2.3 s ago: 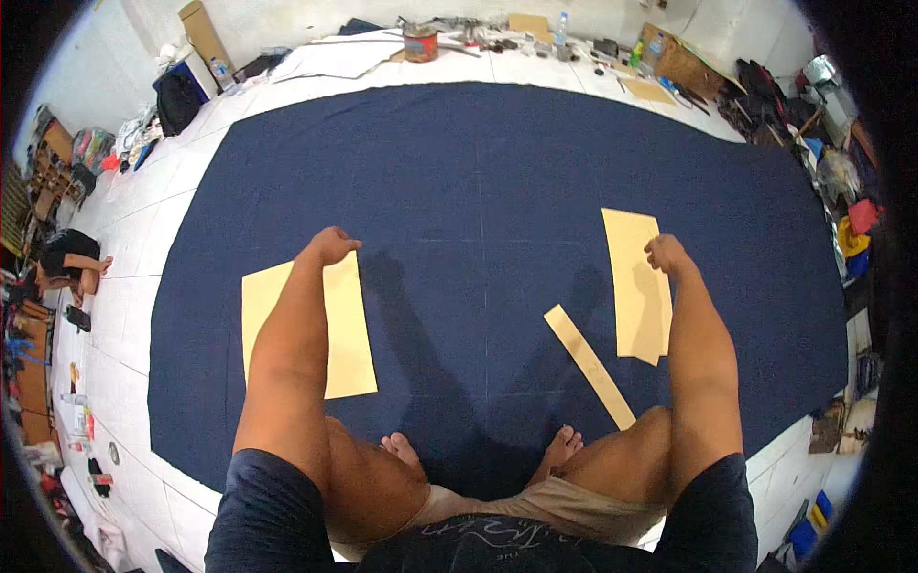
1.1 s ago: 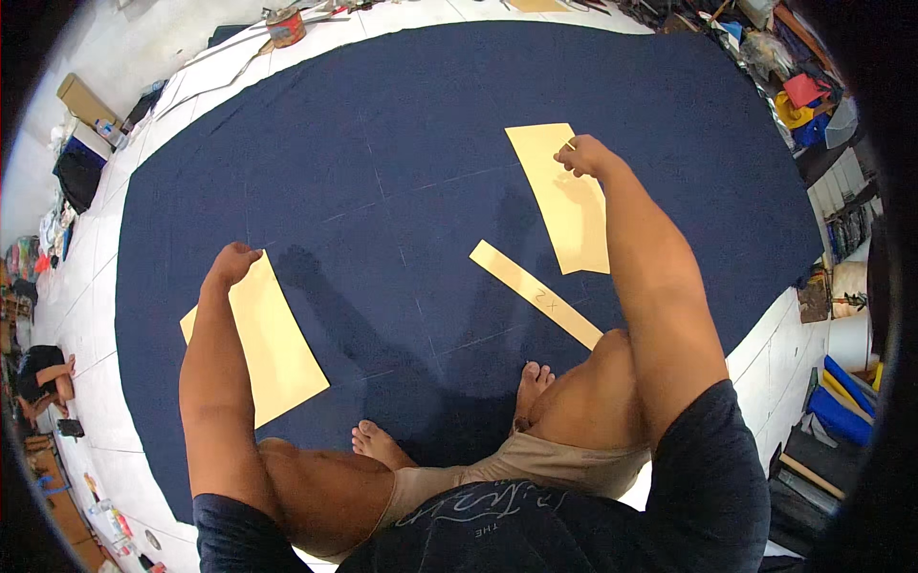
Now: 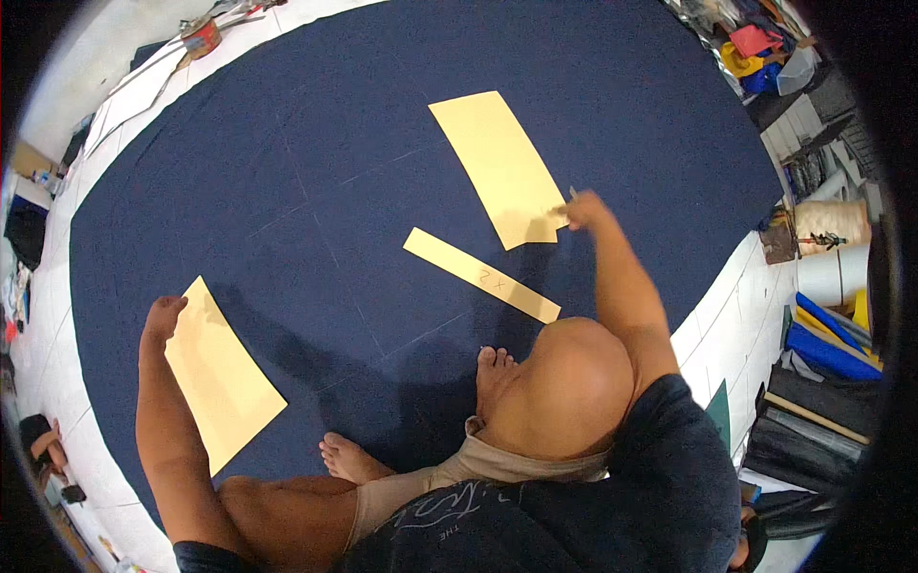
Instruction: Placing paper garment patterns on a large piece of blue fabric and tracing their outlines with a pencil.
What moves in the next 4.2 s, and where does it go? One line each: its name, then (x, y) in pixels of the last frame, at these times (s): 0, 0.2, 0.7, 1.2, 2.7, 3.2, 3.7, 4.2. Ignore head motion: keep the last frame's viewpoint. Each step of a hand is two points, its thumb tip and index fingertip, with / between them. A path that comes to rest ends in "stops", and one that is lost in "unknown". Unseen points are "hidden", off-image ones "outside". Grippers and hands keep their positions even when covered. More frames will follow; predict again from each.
large rectangular yellow paper pattern (X1): (501, 165) (519, 169) (504, 169) (493, 150) (503, 176) (486, 127) (495, 163) (486, 164)
short pencil: (572, 195) (582, 237) (563, 232) hidden (569, 226) hidden hidden hidden
left hand: (187, 296)/(186, 305) (192, 302)/(189, 311) (194, 294)/(189, 298) (200, 298)/(194, 302) (200, 299)/(193, 302) (207, 290)/(198, 293) (202, 297)/(194, 300) (198, 298)/(191, 301)
right hand: (558, 205)/(569, 208) (550, 248)/(564, 252) (538, 232)/(544, 237) (530, 205)/(526, 214) (555, 222)/(555, 223) (519, 208)/(516, 198) (525, 232)/(522, 221) (524, 235)/(521, 223)

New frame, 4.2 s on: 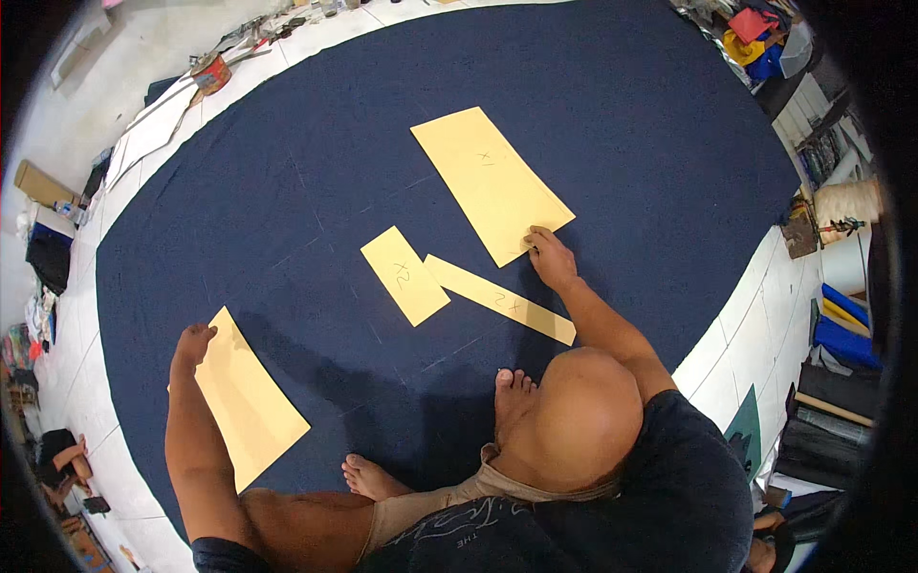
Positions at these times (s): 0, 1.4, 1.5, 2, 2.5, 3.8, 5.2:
large rectangular yellow paper pattern (X1): (492, 183) (614, 299) (610, 318) (604, 329) (608, 322) stops
short pencil: hidden (669, 373) (661, 390) (656, 397) (639, 370) (730, 235) (648, 93)
left hand: (217, 328)/(211, 331) (211, 340)/(207, 340) (212, 337)/(208, 338) (233, 324)/(228, 321) (388, 371)/(377, 361) (718, 493)/(706, 498) (783, 252)/(781, 260)
right hand: (535, 252)/(531, 240) (654, 366)/(654, 365) (649, 383)/(650, 384) (641, 386)/(650, 393) (629, 380)/(635, 370) (734, 257)/(725, 247) (663, 109)/(653, 105)

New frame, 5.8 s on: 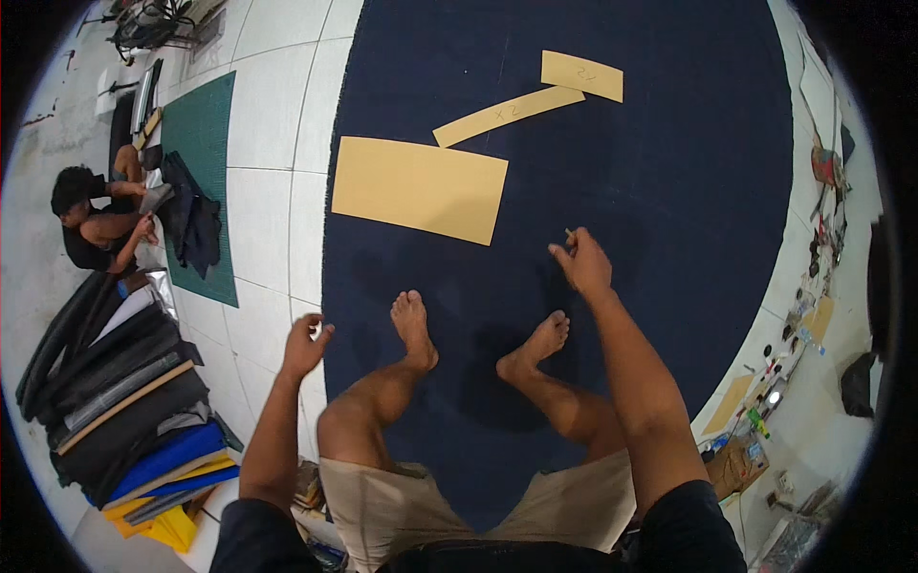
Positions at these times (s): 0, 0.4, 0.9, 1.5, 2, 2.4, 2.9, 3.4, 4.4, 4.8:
short pencil: (569, 236) (505, 183) (510, 186) (518, 188) (515, 186) (511, 190) (508, 189) (519, 184) (335, 188) (336, 195)
left hand: (331, 328)/(321, 318) (375, 229)/(359, 212) (383, 211)/(364, 194) (390, 196)/(367, 178) (390, 197)/(364, 180) (386, 199)/(362, 182) (385, 199)/(359, 183) (393, 195)/(367, 179) (398, 200)/(368, 178) (394, 198)/(377, 185)
right hand: (552, 250)/(569, 250) (490, 194)/(504, 180) (496, 187)/(510, 171) (503, 189)/(518, 171) (499, 189)/(514, 172) (496, 191)/(511, 175) (495, 190)/(509, 174) (504, 187)/(518, 170) (332, 195)/(336, 191) (333, 203)/(336, 199)

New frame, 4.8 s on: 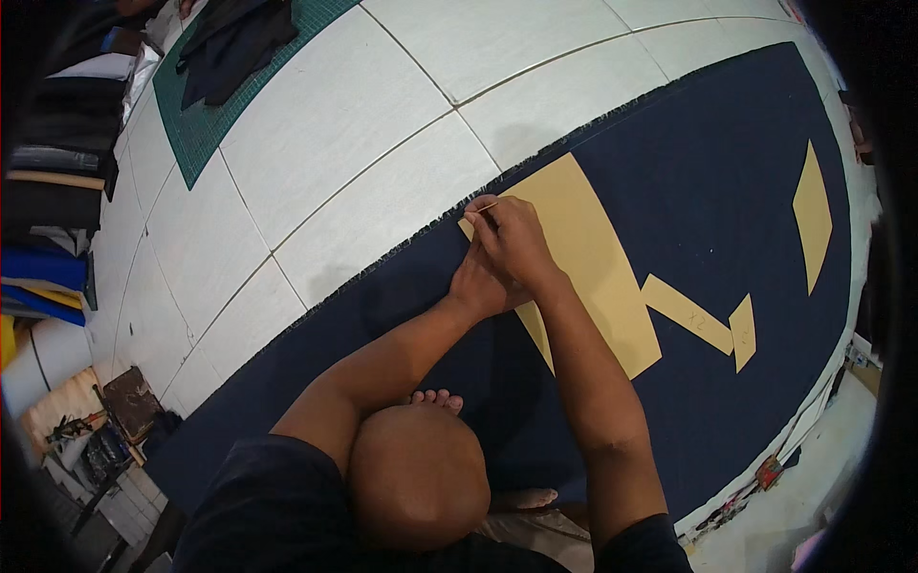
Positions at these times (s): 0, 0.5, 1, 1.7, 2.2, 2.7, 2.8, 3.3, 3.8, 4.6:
short pencil: (483, 209) (563, 163) (592, 150) (566, 227) (493, 263) (475, 239) (472, 237) (515, 321) (530, 310) (499, 282)
left hand: (535, 283)/(528, 244) (538, 285)/(529, 235) (539, 285)/(532, 235) (531, 278)/(525, 230) (524, 238)/(524, 229) (522, 243)/(518, 232) (524, 240)/(518, 229) (531, 257)/(525, 227) (534, 242)/(521, 215) (535, 232)/(524, 213)
right hand: (469, 215)/(474, 211) (548, 167)/(549, 163) (583, 151)/(583, 148) (560, 229)/(558, 224) (488, 266)/(491, 256) (467, 237)/(467, 232) (464, 235)/(465, 231) (512, 323)/(518, 316) (523, 313)/(525, 303) (496, 285)/(500, 276)

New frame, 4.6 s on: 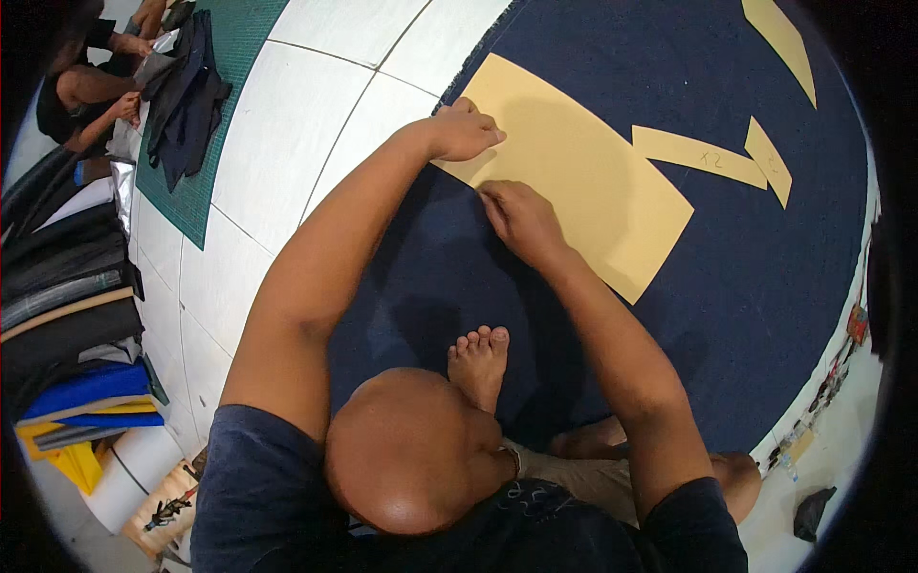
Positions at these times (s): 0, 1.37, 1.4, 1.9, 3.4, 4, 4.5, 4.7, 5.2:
large rectangular yellow paper pattern (X1): (567, 178) (567, 178) (567, 178) (567, 178) (567, 178) (567, 178) (567, 178) (570, 178) (642, 266)
short pencil: (488, 195) (565, 252) (579, 261) (615, 293) (701, 201) (655, 269) (766, 343) (743, 366) (695, 340)
left hand: (504, 138)/(491, 131) (508, 201)/(486, 132) (506, 200)/(484, 131) (507, 200)/(510, 113) (504, 202)/(505, 113) (499, 199)/(500, 110) (510, 197)/(498, 108) (566, 259)/(543, 174) (679, 345)/(678, 322)
right hand: (486, 199)/(486, 189) (563, 258)/(564, 249) (576, 266)/(576, 258) (617, 301)/(616, 290) (699, 208)/(700, 206) (650, 286)/(653, 276) (750, 361)/(751, 353) (727, 375)/(725, 370) (675, 345)/(677, 338)

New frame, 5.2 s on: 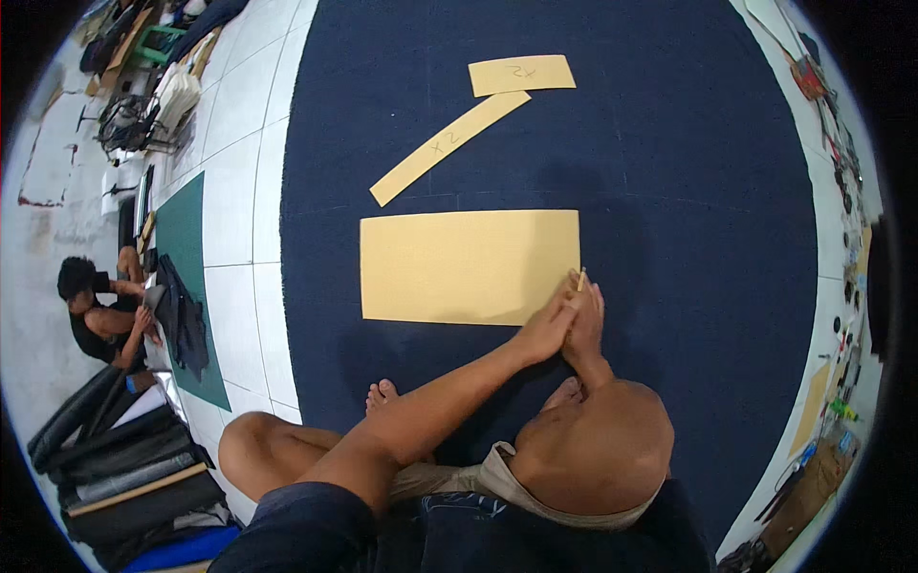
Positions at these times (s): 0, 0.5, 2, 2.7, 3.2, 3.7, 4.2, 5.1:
large rectangular yellow paper pattern (X1): (470, 266) (526, 243) (574, 239) (564, 247) (569, 239) (567, 237) (565, 238) (562, 247)
short pencil: (581, 281) (612, 265) (655, 292) (639, 301) (648, 303) (651, 297) (648, 299) (639, 300)
left hand: (556, 300)/(553, 279) (436, 274)/(417, 256) (467, 251)/(466, 211) (454, 256)/(454, 214) (462, 256)/(462, 212) (463, 271)/(463, 213) (462, 273)/(461, 214) (452, 277)/(452, 215)
right hand: (557, 303)/(559, 295) (589, 288)/(605, 260) (639, 290)/(649, 277) (628, 292)/(641, 278) (636, 289)/(649, 275) (637, 288)/(649, 273) (635, 289)/(648, 275) (626, 292)/(640, 278)

